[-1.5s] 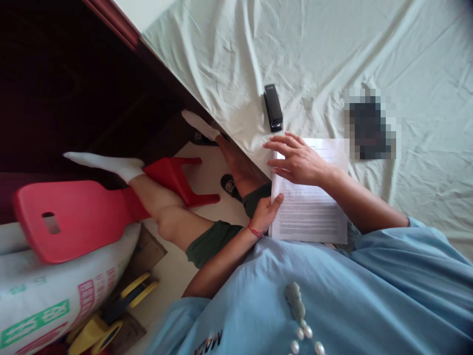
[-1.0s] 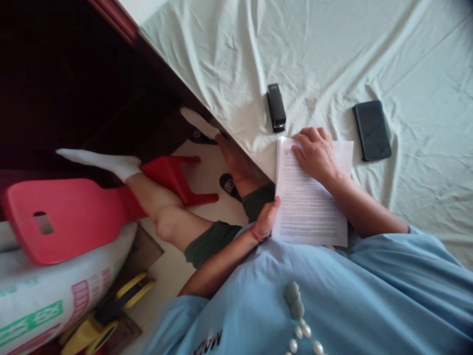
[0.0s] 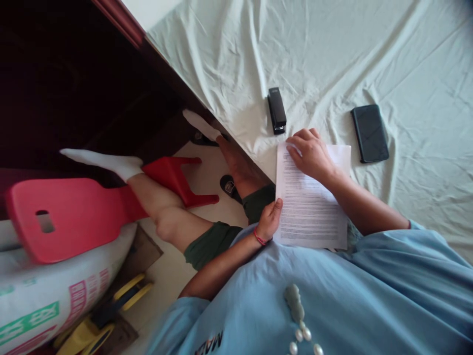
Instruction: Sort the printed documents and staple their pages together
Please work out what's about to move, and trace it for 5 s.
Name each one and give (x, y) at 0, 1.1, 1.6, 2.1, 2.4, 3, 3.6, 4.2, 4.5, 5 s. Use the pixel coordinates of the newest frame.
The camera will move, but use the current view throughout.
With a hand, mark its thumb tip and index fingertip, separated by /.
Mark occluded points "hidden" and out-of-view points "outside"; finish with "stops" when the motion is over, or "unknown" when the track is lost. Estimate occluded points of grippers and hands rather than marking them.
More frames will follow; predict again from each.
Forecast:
stack of printed documents: (312, 196) (313, 197) (311, 195) (302, 193) (305, 195) (306, 194) (311, 174) stops
left hand: (281, 199)/(292, 206) (284, 203)/(287, 217) (283, 201)/(289, 211) (276, 173)/(282, 170) (283, 177)/(289, 177) (288, 173)/(289, 174) (281, 164)/(281, 168) (281, 168)/(283, 173) stops
right hand: (289, 147)/(282, 144) (290, 146)/(282, 138) (293, 140)/(291, 146) (270, 146)/(269, 155) (275, 150)/(273, 155) (284, 147)/(286, 153) (288, 125)/(290, 133) (272, 87)/(269, 86) (247, 94)/(245, 88) (247, 97)/(248, 92)

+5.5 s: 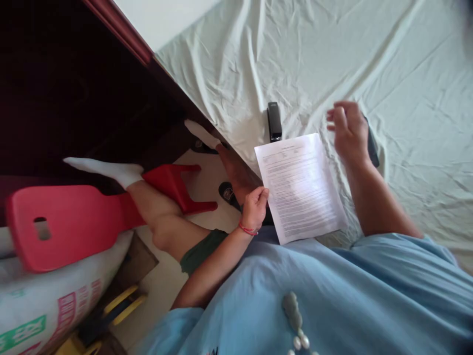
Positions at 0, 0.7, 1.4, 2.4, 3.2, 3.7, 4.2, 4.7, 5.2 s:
stack of printed documents: (299, 187) (290, 174) (290, 173) (294, 175) (294, 175) (294, 175) (294, 175) (292, 172) (291, 173)
left hand: (272, 188)/(271, 198) (258, 186)/(262, 187) (280, 199)/(280, 191) (279, 203)/(278, 193) (280, 202)/(279, 193) (280, 202)/(278, 192) (280, 201)/(278, 191) (278, 200)/(280, 196) (277, 199)/(279, 199)

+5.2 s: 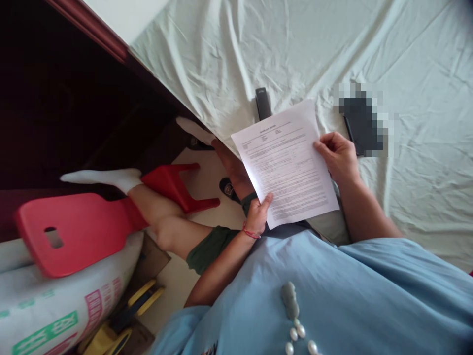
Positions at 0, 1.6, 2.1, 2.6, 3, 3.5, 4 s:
stack of printed documents: (287, 165) (289, 172) (284, 177) (288, 173) (292, 169) (285, 186) (286, 176)
right hand: (312, 143)/(318, 146) (301, 177)/(291, 173) (303, 224)/(286, 225) (323, 144)/(325, 143) (318, 148)/(319, 153) (328, 218)/(325, 222) (312, 153)/(311, 156)

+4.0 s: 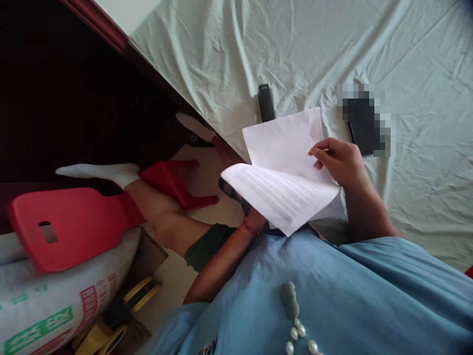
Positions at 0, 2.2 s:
stack of printed documents: (287, 175) (293, 167)
right hand: (314, 152)/(312, 155) (320, 146)/(324, 147)

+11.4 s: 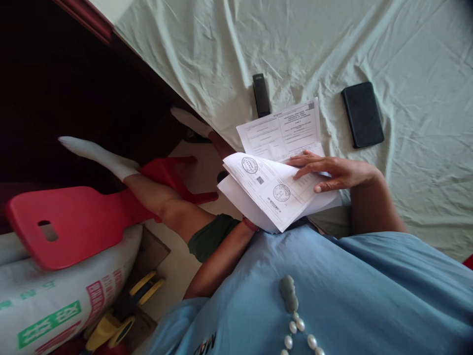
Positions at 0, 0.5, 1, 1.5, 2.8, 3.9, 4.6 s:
stack of printed documents: (281, 168) (281, 168) (290, 174) (292, 172) (292, 179) (293, 181) (297, 182)
right hand: (315, 193)/(294, 181) (314, 192)/(294, 181) (332, 125)/(327, 128) (322, 112)/(313, 109) (249, 154)/(238, 149) (255, 137)/(251, 140) (276, 130)/(279, 138)

